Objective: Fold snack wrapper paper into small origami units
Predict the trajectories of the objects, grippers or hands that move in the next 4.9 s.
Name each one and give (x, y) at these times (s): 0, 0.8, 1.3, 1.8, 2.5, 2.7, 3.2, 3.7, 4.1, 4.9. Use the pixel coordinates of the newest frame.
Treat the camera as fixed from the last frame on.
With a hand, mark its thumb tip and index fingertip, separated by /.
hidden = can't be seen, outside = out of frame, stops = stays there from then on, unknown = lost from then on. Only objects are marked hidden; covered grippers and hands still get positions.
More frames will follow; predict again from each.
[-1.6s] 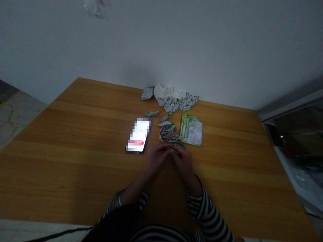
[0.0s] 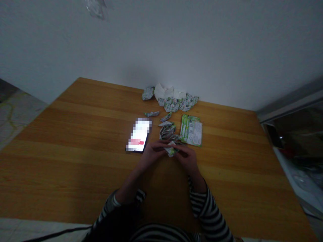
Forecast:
left hand: (170, 151)/(171, 146) (169, 150)/(167, 149) (170, 148)/(167, 151) (173, 146)/(172, 141) (171, 146)/(172, 143) (172, 148)/(176, 150) (164, 143)/(166, 141) (172, 151)/(172, 147) (171, 151)/(172, 149) (173, 148)/(173, 144)
right hand: (173, 153)/(172, 146) (174, 151)/(174, 152) (175, 150)/(174, 152) (179, 145)/(180, 137) (173, 153)/(172, 142) (169, 157)/(169, 140) (176, 152)/(172, 147) (176, 149)/(173, 148) (177, 151)/(177, 151) (177, 147)/(177, 147)

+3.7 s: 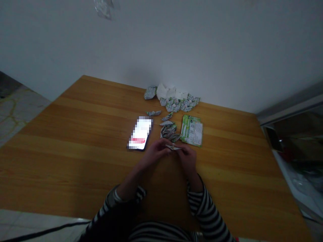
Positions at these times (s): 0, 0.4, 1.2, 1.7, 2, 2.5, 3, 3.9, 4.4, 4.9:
small folded green-and-white wrapper: (173, 147) (174, 147) (175, 147) (180, 149) (180, 147) (173, 147) (171, 151) (173, 149) (173, 154) (171, 154)
left hand: (173, 150)/(172, 146) (172, 149)/(173, 148) (173, 146)/(174, 143) (178, 153)/(183, 152) (178, 154)/(183, 149) (173, 149)/(176, 144) (173, 146)/(173, 143) (175, 152)/(175, 151) (173, 149)/(173, 153) (171, 148)/(171, 151)
right hand: (176, 148)/(174, 147) (178, 150)/(177, 150) (177, 146)/(178, 146) (179, 147)/(177, 143) (178, 148)/(177, 138) (177, 150)/(173, 142) (174, 151)/(173, 148) (177, 148)/(174, 147) (174, 150)/(172, 148) (172, 151)/(169, 148)

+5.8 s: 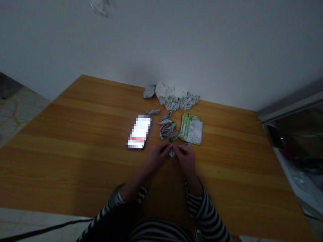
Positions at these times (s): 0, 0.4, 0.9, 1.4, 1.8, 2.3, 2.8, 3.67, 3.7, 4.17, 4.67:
left hand: (172, 146)/(173, 150) (168, 144)/(168, 149) (175, 152)/(173, 150) (169, 148)/(167, 150) (169, 150)/(168, 151) (172, 148)/(166, 147) (172, 151)/(172, 145) unknown
right hand: (174, 147)/(171, 147) (181, 144)/(177, 145) (182, 145)/(179, 145) (176, 153)/(173, 147) (174, 153)/(171, 150) (178, 147)/(179, 147) (179, 150)/(174, 148) (178, 153)/(172, 153) (178, 153)/(172, 153) (176, 155)/(170, 155) (177, 156)/(172, 158)

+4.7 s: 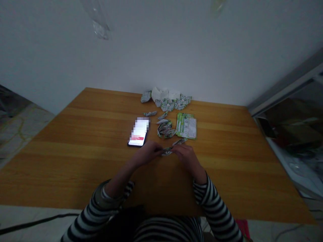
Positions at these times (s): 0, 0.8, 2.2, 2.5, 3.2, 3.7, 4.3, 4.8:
small folded green-and-white wrapper: (167, 151) (174, 163) (173, 167) (162, 154) (175, 174) stops
green-and-white printed wrapper sheet: (187, 126) (187, 126) (187, 126) (187, 126) (187, 126) (187, 126) (171, 144) (173, 137)
left hand: (164, 152)/(161, 158) (175, 152)/(172, 151) (173, 154)/(171, 152) (164, 140)/(165, 136) (163, 138)/(161, 128) (165, 138)/(162, 129) (164, 143)/(166, 136) (163, 142)/(168, 136)
right hand: (174, 150)/(170, 152) (175, 149)/(177, 144) (174, 148)/(174, 137) (190, 136)/(187, 132) (188, 134)/(185, 132) (188, 134)/(185, 133) (167, 160)/(160, 160) (180, 143)/(177, 143)

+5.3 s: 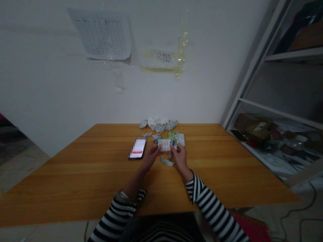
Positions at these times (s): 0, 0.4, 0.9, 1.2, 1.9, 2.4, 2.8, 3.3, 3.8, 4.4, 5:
green-and-white printed wrapper sheet: (167, 145) (167, 145) (166, 145) (167, 145) (166, 151) (163, 153) (162, 151) (162, 148) (162, 146) (169, 148) (167, 144)
left hand: (162, 147)/(165, 145) (161, 146)/(165, 146) (161, 146)/(164, 147) (160, 146)/(163, 147) (162, 149)/(162, 153) (159, 147)/(159, 151) (159, 146)/(159, 149) (163, 149)/(163, 154) (162, 149)/(160, 156) (166, 156)/(166, 147) (164, 149)/(162, 150)
right hand: (171, 146)/(175, 151) (171, 146)/(174, 151) (172, 146)/(176, 141) (172, 145)/(172, 147) (172, 149)/(168, 144) (168, 151)/(168, 157) (167, 150)/(166, 156) (168, 149)/(166, 153) (171, 147)/(168, 143) (172, 150)/(169, 146) (170, 147)/(172, 152)

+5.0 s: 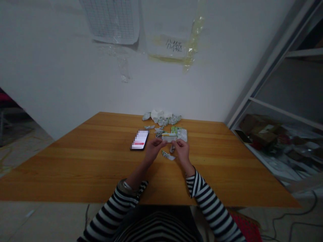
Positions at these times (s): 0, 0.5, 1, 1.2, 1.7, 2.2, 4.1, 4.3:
green-and-white printed wrapper sheet: (170, 138) (169, 139) (169, 139) (169, 140) (169, 140) (168, 141) (166, 148) (170, 144)
left hand: (166, 142)/(165, 144) (166, 141)/(162, 136) (165, 140)/(167, 139) (165, 140)/(167, 139) (165, 140)/(166, 140) (164, 140)/(166, 141) (166, 140)/(167, 145) (169, 142)/(170, 147)

